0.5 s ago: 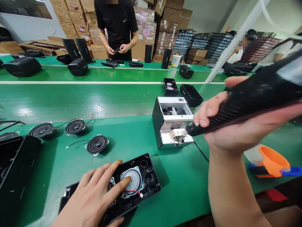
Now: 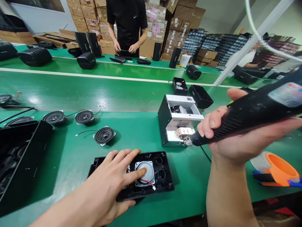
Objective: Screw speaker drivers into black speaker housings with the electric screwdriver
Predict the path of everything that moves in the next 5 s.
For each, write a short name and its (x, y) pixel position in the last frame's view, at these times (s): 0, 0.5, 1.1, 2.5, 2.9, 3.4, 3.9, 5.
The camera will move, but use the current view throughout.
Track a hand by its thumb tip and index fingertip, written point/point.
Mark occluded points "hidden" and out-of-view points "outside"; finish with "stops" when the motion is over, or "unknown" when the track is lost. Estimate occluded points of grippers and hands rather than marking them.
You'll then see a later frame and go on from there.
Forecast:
black electric screwdriver: (252, 110) (214, 125) (190, 113) (264, 120) (263, 107) (249, 115) (203, 127) (165, 120)
black speaker housing with two silver drivers: (131, 177) (133, 177) (134, 176) (130, 177) (139, 176) (141, 177) stops
left hand: (128, 194)/(147, 173) (138, 198)/(147, 172) (137, 195)/(148, 172) (134, 191)/(148, 172) (137, 197)/(153, 171) (124, 200)/(149, 174) (134, 200)/(148, 174) (135, 199)/(149, 173)
right hand: outside/(228, 90) (255, 102)/(198, 101) (209, 118)/(163, 114) unknown

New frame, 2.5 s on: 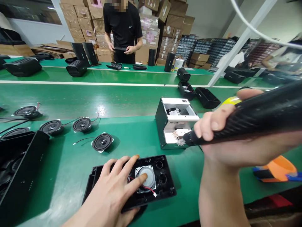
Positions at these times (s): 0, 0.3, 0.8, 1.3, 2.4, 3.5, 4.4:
black electric screwdriver: (250, 119) (250, 106) (234, 115) (179, 136) (147, 129) (232, 118) hidden
black speaker housing with two silver drivers: (130, 184) (138, 182) (141, 183) (142, 182) (140, 184) (142, 181) (143, 182)
left hand: (134, 199)/(147, 177) (137, 204)/(153, 176) (125, 209)/(149, 179) (135, 208)/(148, 179) (136, 207)/(149, 178) (135, 225)/(134, 167) (120, 213)/(131, 183)
right hand: outside/(232, 95) outside/(219, 98) (289, 114)/(214, 98) (215, 118)/(171, 104) (163, 131)/(132, 132) outside/(240, 89) unknown

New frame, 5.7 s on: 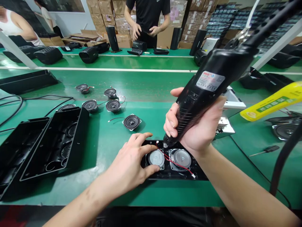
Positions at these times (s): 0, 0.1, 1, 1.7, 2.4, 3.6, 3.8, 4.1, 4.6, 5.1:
black electric screwdriver: (203, 91) (201, 94) (199, 94) (193, 102) (186, 111) hidden hidden (212, 80) (168, 99) (161, 100)
black speaker housing with two silver drivers: (170, 161) (170, 160) (170, 160) (170, 160) (169, 161) (177, 159) (177, 162) (173, 162) stops
left hand: (156, 167)/(158, 149) (157, 167)/(158, 149) (156, 167)/(158, 149) (158, 168)/(158, 150) (159, 171)/(159, 151) (147, 177)/(160, 161) (149, 181)/(161, 163) (152, 184)/(161, 162) stops
right hand: (235, 88)/(173, 93) (233, 89)/(172, 94) (226, 91)/(170, 97) (222, 99)/(164, 107) (219, 106)/(163, 108) unknown

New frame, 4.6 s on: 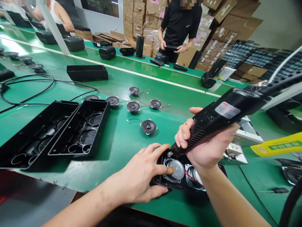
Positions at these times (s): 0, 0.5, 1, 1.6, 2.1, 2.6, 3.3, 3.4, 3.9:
black electric screwdriver: (215, 120) (207, 118) (201, 126) outside outside hidden outside outside outside
left hand: (165, 192)/(176, 173) (164, 191)/(176, 172) (165, 189)/(176, 172) (158, 183)/(175, 170) (182, 190)/(193, 169) (200, 200)/(205, 190) (197, 195)/(209, 186) stops
right hand: (243, 119)/(191, 111) (237, 121)/(184, 114) (229, 127)/(179, 121) unknown

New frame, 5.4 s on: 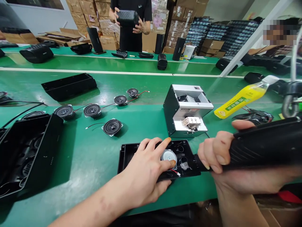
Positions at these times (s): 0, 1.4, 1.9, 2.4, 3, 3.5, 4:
black electric screwdriver: (260, 148) (259, 170) outside outside (289, 84) (286, 93) (283, 101)
left hand: (168, 183)/(175, 166) (170, 183)/(174, 167) (167, 190)/(172, 165) (156, 160)/(165, 155) (158, 174)/(165, 156) (158, 180)/(167, 158) (158, 180)/(167, 158)
right hand: outside/(238, 123) outside/(222, 151) unknown

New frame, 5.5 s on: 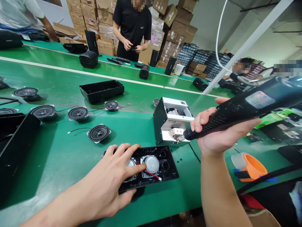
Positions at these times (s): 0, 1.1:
black electric screwdriver: (238, 110) (244, 117)
black speaker housing with two silver drivers: (141, 168) (134, 169)
left hand: (131, 187)/(147, 169) (118, 183)/(140, 168)
right hand: (269, 112)/(216, 101) (278, 120)/(221, 103)

